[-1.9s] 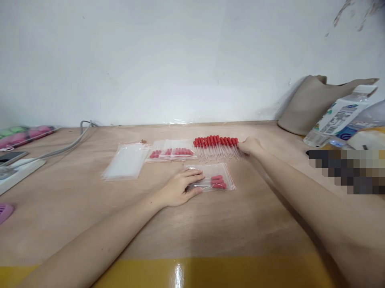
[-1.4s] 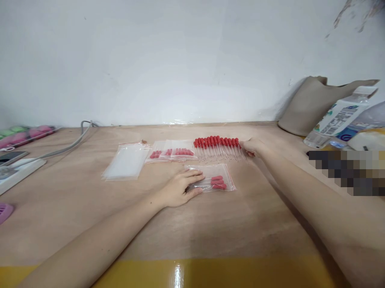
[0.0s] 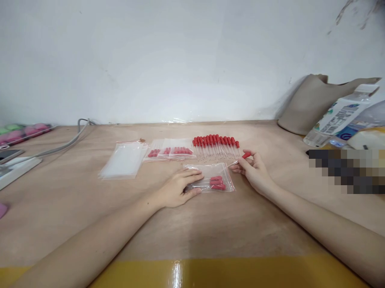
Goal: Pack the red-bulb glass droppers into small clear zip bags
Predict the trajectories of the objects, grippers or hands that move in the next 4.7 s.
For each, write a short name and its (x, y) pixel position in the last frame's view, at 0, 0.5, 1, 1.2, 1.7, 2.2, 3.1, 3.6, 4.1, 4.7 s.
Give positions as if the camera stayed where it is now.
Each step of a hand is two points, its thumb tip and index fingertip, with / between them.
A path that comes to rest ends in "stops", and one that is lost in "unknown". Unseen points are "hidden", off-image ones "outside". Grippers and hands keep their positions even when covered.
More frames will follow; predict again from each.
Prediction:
red-bulb glass dropper: (239, 161) (227, 168) (212, 176) (211, 175) (208, 177) (208, 177) (208, 177) (208, 177) hidden hidden
red-bulb glass dropper: (239, 150) (239, 150) (239, 150) (239, 150) (239, 149) (248, 146) (238, 163) (237, 164) (221, 174) (212, 174)
right hand: (238, 157)/(244, 152) (237, 162)/(236, 161) (225, 173)/(221, 173) (223, 172)/(222, 173) (240, 147)/(242, 145) (243, 147)/(243, 147) (237, 160)/(246, 155) (241, 162)/(243, 161) (227, 175)/(223, 173) (223, 170)/(221, 169)

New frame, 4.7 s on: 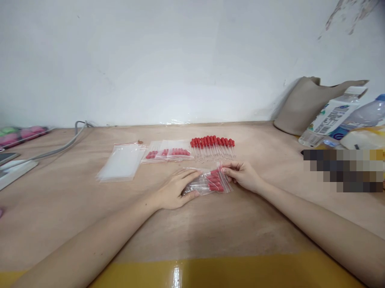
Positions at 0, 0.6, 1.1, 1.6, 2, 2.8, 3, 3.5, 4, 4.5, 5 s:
clear zip bag: (207, 181) (206, 182) (209, 181) (206, 145) (179, 149) stops
clear zip bag: hidden hidden hidden hidden (119, 160) (124, 154) (165, 149) (206, 183) stops
red-bulb glass dropper: hidden hidden hidden hidden hidden (234, 148) (233, 148) (233, 148) (240, 147) (247, 145) (236, 166)
left hand: (199, 193)/(204, 173) (199, 193)/(204, 172) (199, 194)/(205, 175) (182, 166)/(180, 152) (146, 151)/(142, 148) (132, 150)/(135, 152) (166, 158)/(173, 151) (205, 203)/(210, 183) (205, 202)/(210, 184) (204, 199)/(209, 183) (201, 194)/(208, 179)
right hand: (220, 170)/(218, 170) (221, 172)/(216, 174) (217, 178)/(220, 180) (217, 142)/(216, 140) (184, 144)/(184, 143) (231, 146)/(234, 151) (232, 147)/(234, 152) (232, 149)/(231, 151) unknown

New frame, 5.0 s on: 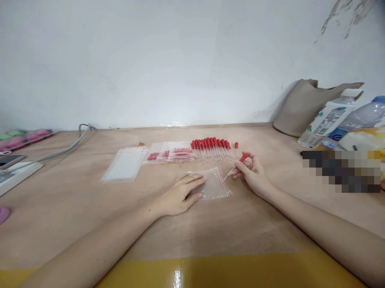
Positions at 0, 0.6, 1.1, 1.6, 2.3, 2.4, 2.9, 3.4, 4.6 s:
red-bulb glass dropper: (236, 166) (228, 183) (222, 183) (220, 185) (213, 188) (215, 186) (216, 186) (213, 191) (213, 192)
red-bulb glass dropper: (236, 150) (236, 150) (236, 150) (236, 150) (236, 150) (236, 150) (236, 150) (236, 150) (240, 166)
left hand: (201, 194)/(208, 179) (202, 195)/(208, 179) (202, 196)/(209, 182) (203, 197)/(208, 182) (202, 195)/(207, 179) (200, 195)/(204, 181) (199, 197)/(195, 192) (199, 198)/(206, 189) (199, 199)/(206, 186)
right hand: (236, 162)/(242, 154) (232, 185)/(237, 177) (229, 187)/(235, 180) (221, 186)/(226, 184) (220, 183)/(229, 184) (223, 179)/(231, 182) (225, 177)/(232, 180) (226, 177)/(231, 182) (240, 163)/(248, 153)

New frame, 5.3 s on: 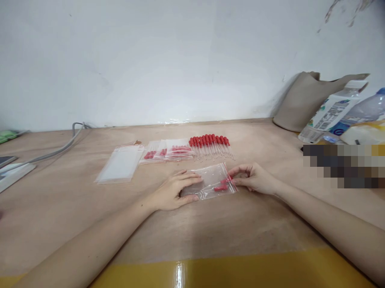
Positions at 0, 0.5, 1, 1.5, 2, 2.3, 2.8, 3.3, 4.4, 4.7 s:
red-bulb glass dropper: (218, 186) (214, 189) stops
red-bulb glass dropper: hidden hidden (230, 148) (229, 147) (232, 147) (240, 147) (237, 164) (225, 176) (211, 184) (211, 184)
right hand: (231, 182)/(228, 177) (228, 192)/(226, 188) (227, 187)/(226, 192) (227, 147)/(232, 146) (229, 146)/(231, 144) (237, 147)/(239, 140) (238, 159)/(247, 153) (230, 179)/(227, 176) (233, 157)/(233, 155) (229, 142)/(233, 144)

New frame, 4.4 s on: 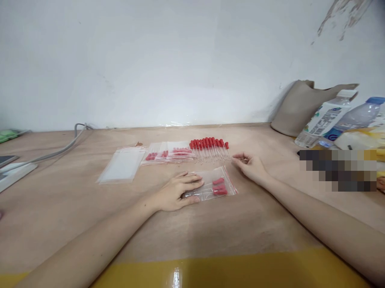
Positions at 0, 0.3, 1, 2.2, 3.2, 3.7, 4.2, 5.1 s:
red-bulb glass dropper: (229, 150) (229, 150) (241, 150) (221, 176) (209, 182) stops
red-bulb glass dropper: hidden hidden (224, 148) (224, 148) (224, 148) (225, 148) (236, 141) (240, 164)
right hand: (232, 160)/(232, 158) (228, 145)/(232, 147) (240, 145)/(243, 141) (225, 177)/(226, 174) (232, 156)/(234, 156) (222, 145)/(225, 149) (233, 135)/(234, 143) (237, 163)/(248, 155)

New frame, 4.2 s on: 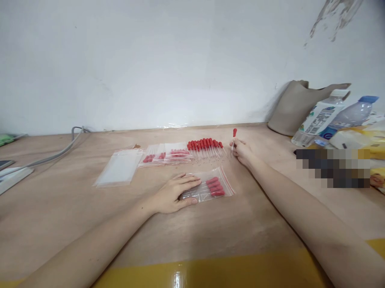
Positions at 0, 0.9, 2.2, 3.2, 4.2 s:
red-bulb glass dropper: (233, 142) (238, 165) (217, 180) (207, 182) hidden
left hand: (197, 202)/(203, 182) (197, 204)/(205, 185) (196, 203)/(204, 181) (197, 205)/(205, 181) (180, 164)/(181, 152)
right hand: (230, 135)/(231, 143) (234, 163)/(245, 155) (227, 177)/(223, 178) (223, 176)/(218, 180) (229, 177)/(225, 180)

